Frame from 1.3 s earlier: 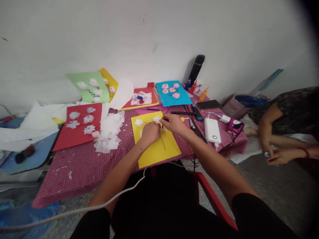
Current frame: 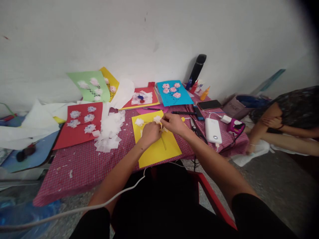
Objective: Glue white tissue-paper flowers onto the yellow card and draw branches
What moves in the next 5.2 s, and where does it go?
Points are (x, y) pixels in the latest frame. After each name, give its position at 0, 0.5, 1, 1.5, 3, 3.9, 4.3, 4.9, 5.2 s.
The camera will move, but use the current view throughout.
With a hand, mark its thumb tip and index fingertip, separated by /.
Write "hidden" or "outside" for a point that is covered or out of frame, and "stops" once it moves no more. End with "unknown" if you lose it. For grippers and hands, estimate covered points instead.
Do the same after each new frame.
flat wooden stick: (163, 123) (164, 123) (167, 121) (142, 137) (146, 142) (159, 140) (170, 146) (166, 126) (166, 124)
small white tissue piece: hidden hidden hidden hidden (128, 141) (144, 141) (157, 150) (164, 127) (165, 127)
left hand: (160, 130)/(159, 129) (161, 130)/(160, 129) (161, 129)/(159, 129) (120, 155)/(123, 155) (131, 143)/(128, 145) (144, 142)/(144, 142) (157, 150)/(155, 151) (163, 132)/(164, 133) (164, 130)/(165, 131)
right hand: (162, 120)/(163, 123) (163, 120)/(163, 124) (169, 116)/(169, 118) (140, 138)/(137, 140) (148, 144)/(144, 143) (162, 139)/(159, 139) (174, 145)/(171, 144) (166, 123)/(166, 126) (165, 124)/(165, 126)

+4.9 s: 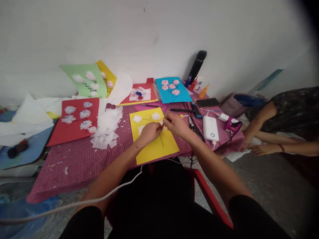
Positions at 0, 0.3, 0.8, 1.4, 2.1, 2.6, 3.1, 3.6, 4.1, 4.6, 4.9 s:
flat wooden stick: (164, 123) (164, 121) (164, 122) (166, 121) (168, 121) (176, 123) (125, 141) (133, 140) (140, 142) (139, 142) (144, 142)
small white tissue piece: hidden hidden hidden hidden hidden hidden hidden (120, 143) (125, 144) (122, 142) (127, 139)
left hand: (161, 129)/(162, 130) (162, 127)/(163, 128) (159, 131)/(160, 126) (159, 131)/(161, 127) (162, 129)/(162, 127) (154, 146)/(155, 143) (106, 149)/(106, 145) (115, 146)/(115, 143) (120, 146)/(122, 142) (123, 144)/(124, 145) (127, 139)/(128, 139)
right hand: (164, 120)/(165, 124) (164, 121)/(163, 124) (164, 122)/(163, 125) (166, 121)/(165, 124) (167, 121)/(167, 125) (173, 124)/(172, 124) (122, 144)/(119, 145) (129, 142)/(128, 143) (139, 144)/(136, 146) (138, 144)/(135, 144) (145, 145)/(141, 145)

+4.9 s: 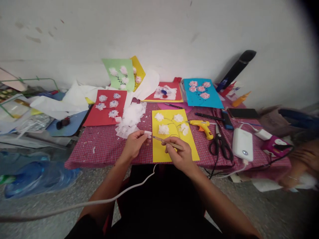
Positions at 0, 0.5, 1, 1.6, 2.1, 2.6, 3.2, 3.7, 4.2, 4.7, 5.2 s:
flat wooden stick: (166, 142) (172, 140) (178, 145) (191, 131) (189, 124) (189, 123) (190, 122) (191, 122) (193, 122) (207, 133) (208, 135)
small white tissue piece: (148, 134) (153, 136) (161, 143) (179, 136) (184, 126) stops
left hand: (149, 135)/(149, 135) (154, 140)/(155, 136) (165, 145)/(163, 146) (178, 138)/(177, 140) (182, 131)/(179, 132) (180, 134)/(178, 134) (180, 134)/(179, 134) (180, 134)/(179, 134) (180, 135)/(178, 134) (165, 131)/(166, 130) (124, 136)/(124, 134)
right hand: (167, 145)/(163, 144) (171, 142)/(169, 141) (184, 144)/(182, 142) (191, 130)/(190, 132) (190, 123)/(187, 126) (190, 123)/(187, 125) (190, 124)/(187, 125) (190, 125)/(187, 127) (192, 124)/(189, 125) (204, 134)/(200, 132) (205, 136)/(202, 133)

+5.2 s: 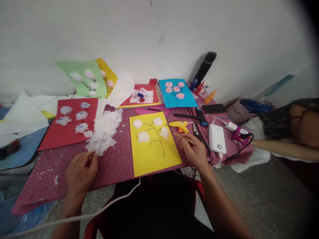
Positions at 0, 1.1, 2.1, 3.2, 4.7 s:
flat wooden stick: (185, 137) (144, 157) (173, 140) (169, 136) (165, 156)
small white tissue piece: hidden (119, 145) (154, 126) (154, 128) (155, 131)
left hand: (96, 154)/(96, 151) (116, 145)/(117, 148) (152, 127)/(153, 128) (151, 128)/(153, 129) (153, 131)/(154, 133)
right hand: (183, 139)/(180, 137) (149, 162)/(143, 159) (173, 144)/(170, 141) (169, 138)/(166, 134) (185, 130)/(186, 132)

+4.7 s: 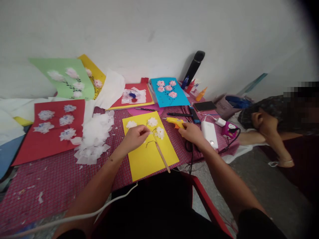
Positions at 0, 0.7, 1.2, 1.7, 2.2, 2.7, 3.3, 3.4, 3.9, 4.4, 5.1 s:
yellow hot glue gun: (178, 123) (178, 115) (169, 119) (156, 119) (153, 122) stops
left hand: (148, 133)/(149, 134) (150, 142)/(151, 144) stops
right hand: (180, 129)/(181, 130) (177, 125)/(178, 123) (171, 126)/(173, 125) (159, 128)/(163, 123) (156, 127)/(160, 123) (156, 128)/(164, 126) (157, 128)/(163, 126) (158, 129)/(163, 126) (158, 128)/(164, 124) stops

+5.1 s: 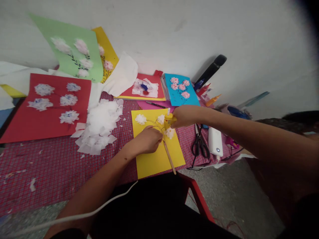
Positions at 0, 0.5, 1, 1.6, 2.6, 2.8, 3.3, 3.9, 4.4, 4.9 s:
flat wooden stick: (170, 157) (170, 157) (170, 157) (170, 157) (170, 157) (170, 157) (167, 151) (183, 150) (181, 141) (184, 133)
yellow hot glue gun: (169, 120) (173, 117) (200, 122) (199, 126) (194, 126) (191, 125) (193, 128) stops
left hand: (158, 141)/(159, 144) (159, 141)/(159, 144) (158, 139)/(158, 141) (158, 138)/(158, 140) (158, 139)/(158, 141) (158, 139)/(158, 141) (157, 139)/(157, 142) (164, 131)/(164, 132) (167, 130)/(165, 130) (168, 136)/(167, 130)
right hand: (172, 127)/(176, 123) (174, 125)/(181, 124) (188, 127)/(196, 134) (188, 126)/(191, 133) (182, 130)/(185, 131) (184, 129)/(189, 132) (171, 157)/(173, 156) (185, 149)/(183, 142) (181, 143)/(176, 138) (184, 131)/(178, 131)

